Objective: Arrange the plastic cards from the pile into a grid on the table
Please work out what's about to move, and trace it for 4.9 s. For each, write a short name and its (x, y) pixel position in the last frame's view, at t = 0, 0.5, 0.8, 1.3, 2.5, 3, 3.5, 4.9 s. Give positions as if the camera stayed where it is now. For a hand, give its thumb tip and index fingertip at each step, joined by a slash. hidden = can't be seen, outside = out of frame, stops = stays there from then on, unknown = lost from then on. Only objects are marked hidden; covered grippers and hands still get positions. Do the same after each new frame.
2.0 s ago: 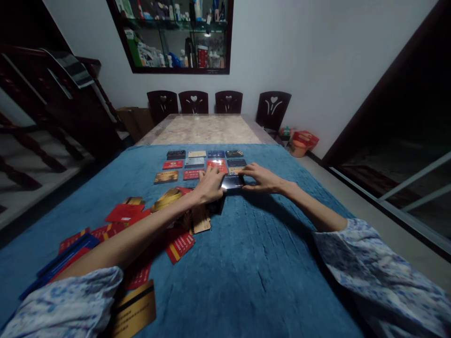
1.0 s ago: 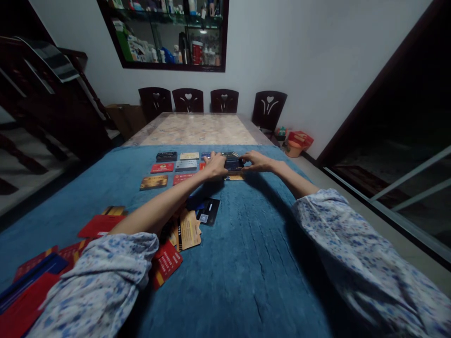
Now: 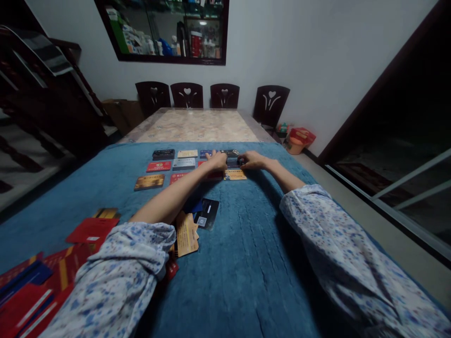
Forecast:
blue card with white lettering: (197, 206) (197, 206) (197, 206) hidden (193, 206) (199, 202) (200, 200) (204, 189)
left hand: (224, 169)/(226, 164) (223, 170)/(227, 166) (222, 168)/(227, 164) (211, 177)/(217, 178) (180, 207)/(194, 206) (184, 204)/(194, 206) (185, 204)/(197, 206) (191, 197)/(198, 197)
right hand: (243, 167)/(237, 163) (243, 167)/(237, 164) (243, 167)/(237, 163) (237, 164)/(234, 166) (200, 214)/(195, 209) (212, 206)/(206, 200) (212, 201)/(209, 202) (215, 186)/(213, 188)

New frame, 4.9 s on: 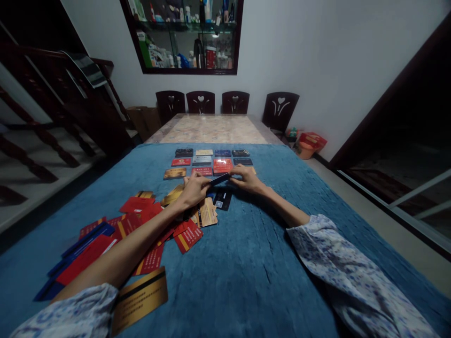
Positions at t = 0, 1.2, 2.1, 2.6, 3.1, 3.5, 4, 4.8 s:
left hand: (209, 186)/(215, 187) (211, 184)/(215, 182) (206, 184)/(211, 182) (204, 184)/(211, 180) (202, 182)/(209, 179) (204, 180)/(209, 176) (209, 186)/(211, 176) (215, 179)/(218, 171)
right hand: (229, 178)/(227, 180) (221, 181)/(219, 180) (227, 179)/(222, 178) (228, 183)/(220, 177) (229, 183)/(219, 174) (228, 185)/(221, 172) (231, 183)/(221, 170) (232, 181)/(227, 166)

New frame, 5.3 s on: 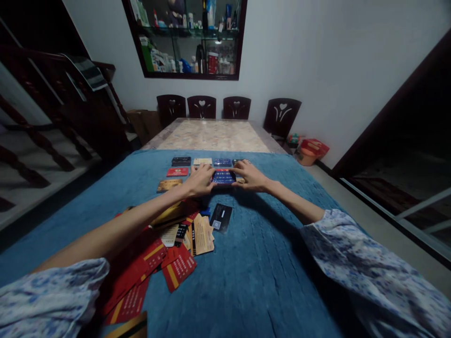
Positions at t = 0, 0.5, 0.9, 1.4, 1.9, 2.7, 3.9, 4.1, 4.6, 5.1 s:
blue card with white lettering: (223, 177) (224, 167) (224, 163) stops
left hand: (214, 183)/(216, 175) (215, 173)/(217, 168) (215, 168)/(217, 163) (215, 165)/(217, 162) (214, 166)/(217, 164) (214, 166)/(216, 164) (214, 175)/(217, 171) (214, 179)/(217, 177) (211, 195)/(215, 198) (213, 209)/(214, 215)
right hand: (230, 185)/(226, 172) (231, 175)/(228, 165) (231, 169)/(228, 161) (230, 167)/(227, 161) (229, 167)/(227, 163) (231, 167)/(228, 161) (229, 175)/(228, 179) (229, 186)/(227, 188) (227, 211)/(214, 209) (229, 222)/(216, 211)

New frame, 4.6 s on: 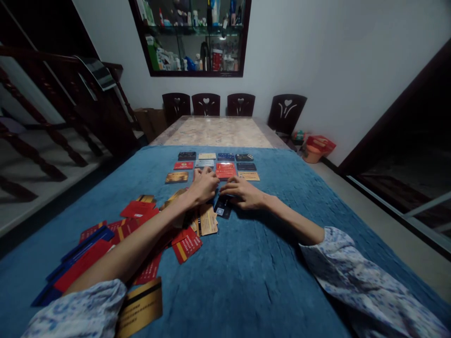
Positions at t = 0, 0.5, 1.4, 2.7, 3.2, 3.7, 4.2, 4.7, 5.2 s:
dark navy card with QR code on back: (224, 207) (226, 208) (233, 200) (230, 190) (229, 187) (229, 188) stops
left hand: (215, 186)/(219, 189) (217, 199)/(218, 204) (226, 210)/(225, 204) (217, 191)/(226, 190) (216, 189)/(226, 184) (215, 191)/(225, 185) (215, 192)/(224, 183) (220, 197)/(224, 182) (220, 198)/(224, 183)
right hand: (230, 200)/(217, 198) (232, 211)/(219, 200) (241, 208)/(234, 197) (241, 187)/(235, 187) (243, 187)/(236, 185) (242, 194)/(234, 183) (240, 195)/(232, 182) stops

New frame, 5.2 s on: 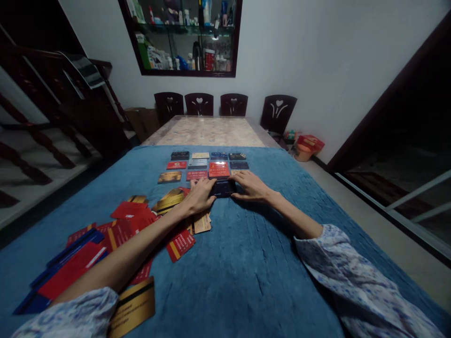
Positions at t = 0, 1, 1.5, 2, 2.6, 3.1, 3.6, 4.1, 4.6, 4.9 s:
dark navy card with QR code on back: (223, 189) (233, 178) (238, 169) (240, 163) (240, 161) (240, 163) (240, 162) (239, 164) stops
left hand: (214, 197)/(218, 182) (222, 186)/(226, 179) (227, 175)/(230, 171) (230, 168)/(234, 165) (230, 168)/(234, 166) (230, 169)/(233, 166) (231, 170)/(235, 165) (226, 165)/(231, 163) (209, 170)/(214, 168) (195, 177)/(202, 176)
right hand: (232, 195)/(227, 181) (240, 185)/(236, 175) (243, 176)/(241, 169) (246, 169)/(243, 164) (245, 168)/(243, 164) (246, 169)/(243, 166) (246, 169)/(245, 167) (247, 168)/(243, 161) (240, 161)/(238, 162) (227, 164)/(225, 167)

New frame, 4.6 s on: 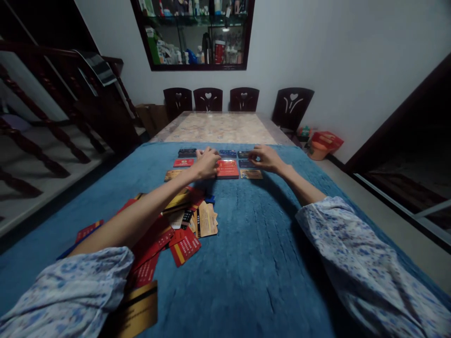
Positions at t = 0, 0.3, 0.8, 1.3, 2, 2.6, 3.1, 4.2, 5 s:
left hand: (217, 168)/(222, 166) (202, 176)/(209, 174) (182, 191)/(187, 192) (169, 207)/(169, 210) (176, 211)/(175, 211) (178, 208)/(177, 214) (171, 200)/(178, 200) (171, 203)/(178, 190) (175, 206)/(178, 190)
right hand: (250, 159)/(248, 161) (236, 163)/(234, 166) (205, 180)/(204, 184) (187, 209)/(181, 200) (194, 208)/(192, 205) (200, 200)/(194, 202) (198, 192)/(192, 195) (199, 196)/(188, 186) (197, 202)/(188, 188)

